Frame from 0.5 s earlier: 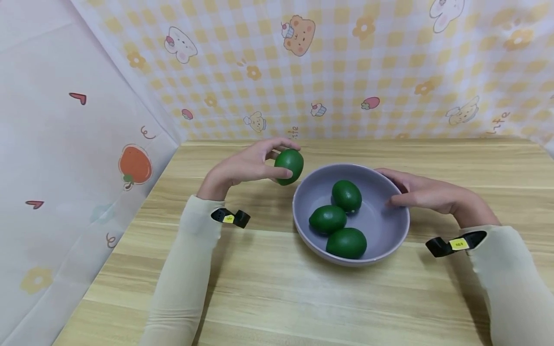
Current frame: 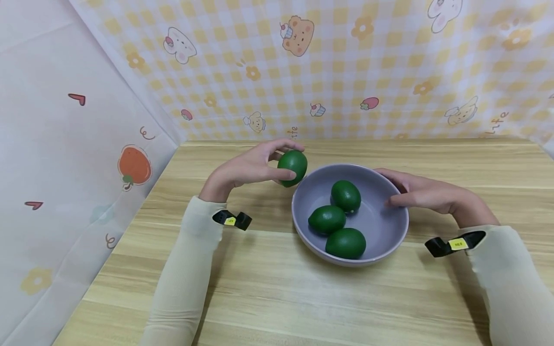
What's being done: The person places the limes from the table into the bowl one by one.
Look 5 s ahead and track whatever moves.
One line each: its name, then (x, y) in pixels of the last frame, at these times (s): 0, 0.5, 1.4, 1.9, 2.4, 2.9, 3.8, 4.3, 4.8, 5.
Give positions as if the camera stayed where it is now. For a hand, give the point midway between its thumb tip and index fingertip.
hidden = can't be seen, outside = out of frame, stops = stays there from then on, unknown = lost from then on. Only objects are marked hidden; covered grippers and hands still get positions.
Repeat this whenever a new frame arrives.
green lime: (293, 167) (293, 167) (300, 168) (304, 167) (308, 170) (312, 173) (316, 175) stops
left hand: (297, 163) (298, 163) (306, 163) (309, 163) (313, 165) (318, 168) (324, 173) stops

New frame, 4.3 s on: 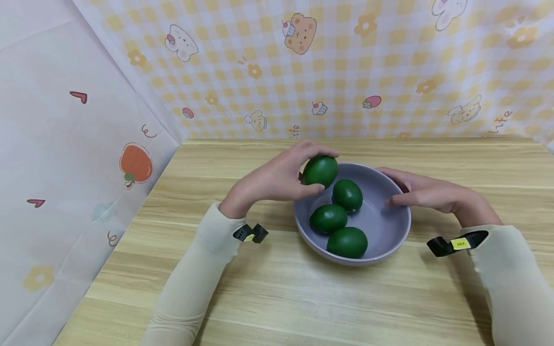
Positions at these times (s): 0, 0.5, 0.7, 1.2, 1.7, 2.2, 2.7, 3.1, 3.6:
green lime: (320, 173) (321, 173) (321, 173) (322, 173) (327, 175) (337, 179) (344, 185) (370, 216) (370, 216)
left hand: (328, 173) (330, 175) (330, 175) (331, 175) (335, 177) (347, 182) (354, 189) (350, 187) (348, 185)

